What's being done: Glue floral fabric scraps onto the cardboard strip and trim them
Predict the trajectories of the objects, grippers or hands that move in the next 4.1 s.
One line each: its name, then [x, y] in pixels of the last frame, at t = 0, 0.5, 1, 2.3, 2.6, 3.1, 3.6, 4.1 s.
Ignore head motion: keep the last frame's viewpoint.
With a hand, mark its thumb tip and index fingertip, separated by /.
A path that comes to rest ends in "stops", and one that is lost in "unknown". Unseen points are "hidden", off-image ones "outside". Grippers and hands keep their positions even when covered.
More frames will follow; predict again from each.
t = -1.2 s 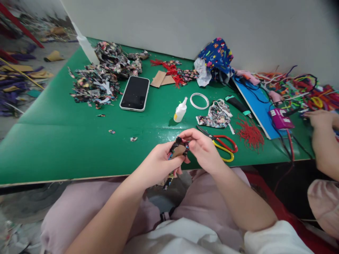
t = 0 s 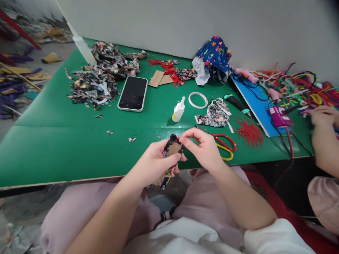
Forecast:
floral fabric-covered cardboard strip: [169, 159] [169, 159] [169, 160] [173, 161] [170, 161] [175, 164] stops
left hand: [184, 155]/[182, 152] [183, 157]/[180, 153] [183, 156]/[182, 152] [183, 157]/[185, 152] [182, 157]/[182, 156] [184, 162]/[186, 162] [181, 162]/[185, 162] [181, 160]/[184, 162]
right hand: [180, 138]/[181, 141] [175, 154]/[177, 141] [183, 138]/[183, 143] [181, 140]/[180, 141] [174, 151]/[176, 142] [178, 141]/[179, 146] [170, 150]/[177, 146] [177, 141]/[177, 145]

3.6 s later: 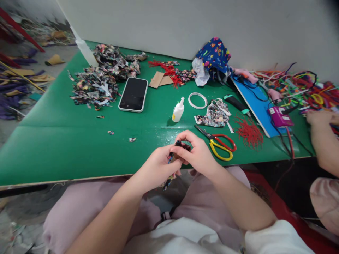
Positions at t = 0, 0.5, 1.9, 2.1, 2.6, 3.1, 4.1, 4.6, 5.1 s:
floral fabric-covered cardboard strip: [174, 163] [173, 163] [172, 162] [170, 160] [168, 159] [169, 157] [167, 157] [152, 147] [156, 147]
left hand: [180, 162]/[184, 162] [180, 160]/[183, 161] [179, 160]/[183, 158] [182, 155]/[183, 155] [182, 155]/[181, 153] [182, 153]/[181, 151] [181, 153]/[178, 152] [164, 134]/[160, 126] [164, 130]/[163, 129]
right hand: [170, 150]/[176, 146] [176, 140]/[176, 145] [170, 151]/[174, 143] [187, 135]/[180, 138] [176, 143]/[177, 141] [190, 133]/[183, 138] [176, 151]/[173, 137] [203, 127]/[191, 145] [185, 140]/[187, 138]

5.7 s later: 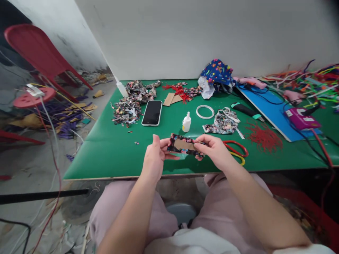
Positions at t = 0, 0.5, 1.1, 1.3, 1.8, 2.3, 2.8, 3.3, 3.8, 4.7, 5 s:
floral fabric-covered cardboard strip: [185, 146] [187, 151] [188, 151] [188, 150] [187, 149] [186, 150] [188, 152] [187, 154] [192, 151] [186, 147] [173, 153]
left hand: [160, 134]/[177, 142] [167, 140]/[165, 157] [171, 140]/[168, 156] [171, 140]/[168, 155] [173, 141]/[171, 149] [182, 154]/[184, 144] [185, 154]/[188, 147] [164, 131]/[168, 126] [172, 135]/[175, 133] [183, 141]/[185, 133] [172, 139]/[175, 130]
right hand: [193, 144]/[194, 145] [194, 148]/[197, 148] [192, 148]/[195, 150] [192, 148]/[195, 150] [194, 147]/[195, 148] [192, 162]/[187, 161] [192, 162]/[186, 160] [193, 164]/[185, 160] [199, 154]/[196, 153] [199, 144]/[193, 145] [186, 129]/[191, 118]

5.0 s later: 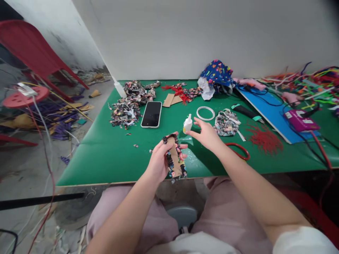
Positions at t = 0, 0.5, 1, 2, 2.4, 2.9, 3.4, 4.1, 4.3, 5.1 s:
floral fabric-covered cardboard strip: [175, 157] [167, 159] [170, 161] [169, 161] [168, 165] [172, 173] [171, 173] [170, 173] [172, 173] [171, 169]
small white glue bottle with yellow label: [188, 125] [195, 139] [189, 143] [194, 127] [189, 130] stops
left hand: [174, 142]/[176, 133] [168, 143]/[172, 134] [171, 145]/[174, 136] [172, 144]/[176, 138] [173, 151]/[180, 144] [180, 158]/[186, 154] [180, 158]/[185, 154] [180, 157]/[182, 156] [182, 157]/[187, 154] [180, 154]/[181, 155]
right hand: [187, 132]/[192, 120] [192, 144]/[188, 132] [186, 147]/[183, 138] [189, 132]/[194, 124] [194, 138]/[199, 116] [195, 149]/[178, 147] [197, 152]/[180, 148] [194, 154]/[176, 149] [196, 152]/[179, 146] [196, 152]/[176, 144]

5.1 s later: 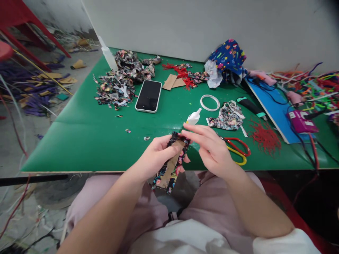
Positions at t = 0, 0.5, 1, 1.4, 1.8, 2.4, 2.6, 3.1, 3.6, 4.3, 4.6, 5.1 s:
floral fabric-covered cardboard strip: [172, 162] [167, 143] [165, 147] [171, 146] [171, 146] [170, 147] [166, 154] [168, 154] [168, 153] [169, 152] [164, 137] [181, 160]
left hand: [184, 146]/[184, 146] [176, 144]/[179, 140] [175, 154]/[176, 140] [181, 157]/[180, 143] [178, 154]/[181, 146] [178, 157]/[180, 147] [170, 161]/[170, 146] [169, 158]/[170, 150] [167, 158]/[170, 151] [169, 156]/[170, 149] [168, 146]/[157, 135] [180, 157]/[183, 149]
right hand: [202, 144]/[181, 134] [214, 141]/[201, 125] [209, 145]/[195, 133] [201, 151]/[186, 141] [202, 152]/[187, 141] [200, 151]/[186, 141] [200, 150]/[187, 141] [199, 151]/[187, 142] [193, 152]/[180, 137] [194, 150]/[182, 134] [202, 143]/[195, 129] [198, 151]/[190, 150]

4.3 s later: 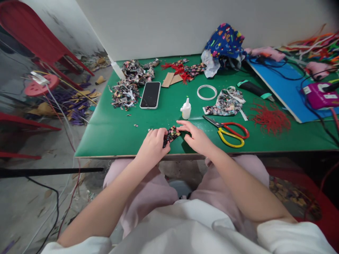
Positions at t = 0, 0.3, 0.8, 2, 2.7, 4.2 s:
floral fabric-covered cardboard strip: [166, 138] [158, 125] [172, 142] [187, 146] [185, 144] [187, 141]
left hand: [167, 142]/[167, 136] [162, 132]/[153, 124] [169, 138]/[175, 134] [173, 131]/[171, 125] [169, 134]/[168, 125] [185, 137]/[186, 146]
right hand: [188, 136]/[176, 122] [194, 129]/[186, 117] [183, 133]/[179, 134] [184, 139]/[185, 143] [185, 139]/[185, 142] [189, 136]/[186, 139]

